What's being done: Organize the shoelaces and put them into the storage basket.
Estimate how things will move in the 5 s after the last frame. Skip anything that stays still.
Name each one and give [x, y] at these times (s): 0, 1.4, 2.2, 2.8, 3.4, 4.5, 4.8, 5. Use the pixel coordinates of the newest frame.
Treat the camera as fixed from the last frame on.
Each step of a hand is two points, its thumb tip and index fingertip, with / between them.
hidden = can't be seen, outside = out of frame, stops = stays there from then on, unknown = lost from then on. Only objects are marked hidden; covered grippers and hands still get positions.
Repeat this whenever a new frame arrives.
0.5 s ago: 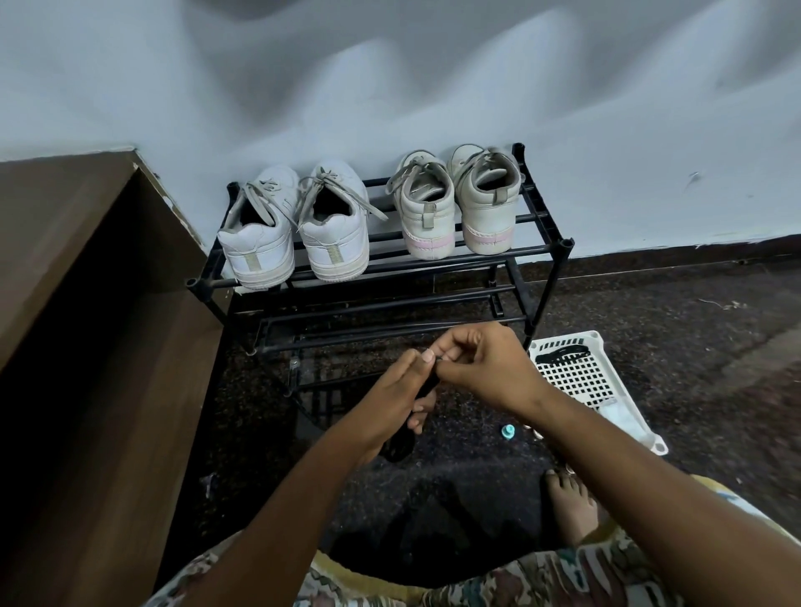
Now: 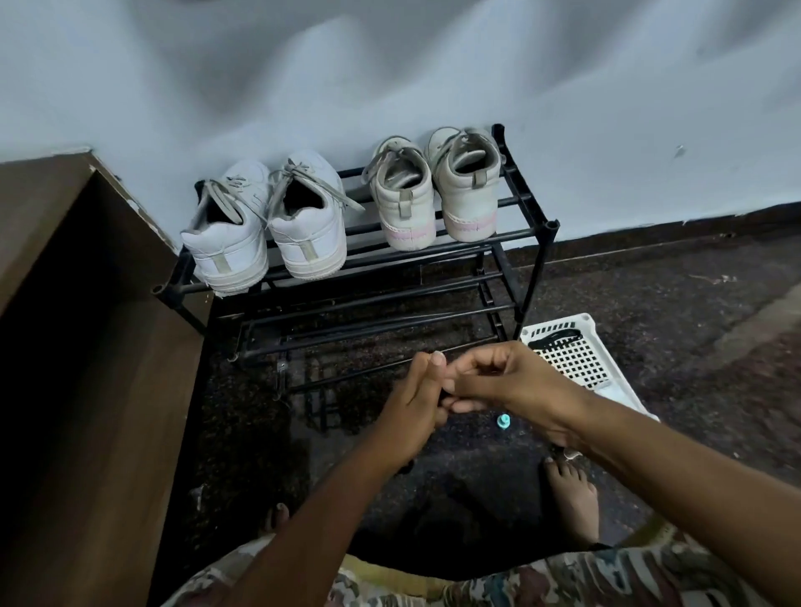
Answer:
folded black shoelace: [438, 403] [570, 352] stops
small turquoise plastic cap: [503, 421] [503, 421] [503, 421] [503, 421] [512, 413] [552, 374] stops
small cream plastic cap: hidden [536, 417] [536, 417] [535, 414] [534, 411] [571, 370] stops
left hand: [444, 354]/[454, 377] [541, 356]/[559, 336] [531, 376]/[542, 355] [502, 435]/[504, 415] [512, 414]/[512, 405] [556, 373]/[550, 363] [555, 376]/[547, 359] [502, 377]/[502, 368]
right hand: [445, 387]/[439, 384] [589, 344]/[583, 341] [586, 341]/[579, 333] [531, 407]/[524, 408] [536, 404]/[533, 400] [572, 368]/[570, 363] [573, 363]/[574, 351] [553, 374]/[549, 373]

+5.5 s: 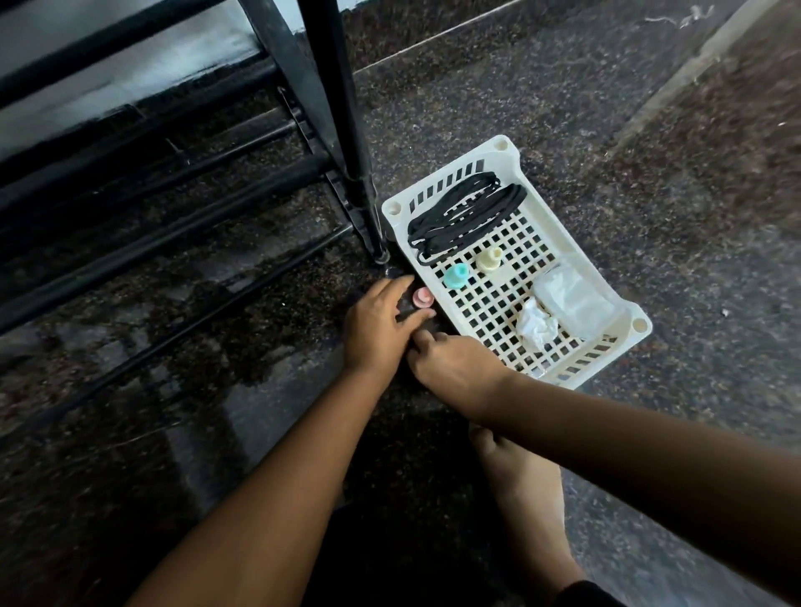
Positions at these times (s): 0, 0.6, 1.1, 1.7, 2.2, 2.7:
small off-white plastic cap: [455, 318] [505, 267] [558, 222] [530, 240] stops
small pink plastic cap: [423, 298] [391, 322] [519, 279] [501, 298] [511, 289] [512, 289]
left hand: [430, 311]/[411, 282] [398, 321]/[387, 306] [530, 288]/[523, 269] [513, 308]/[503, 290] [525, 302]/[513, 282] [519, 299]/[504, 282]
right hand: [432, 349]/[433, 351] [500, 273]/[500, 258] [564, 227]/[562, 208] [537, 239]/[527, 223] [540, 236]/[526, 223] [541, 244]/[528, 214]

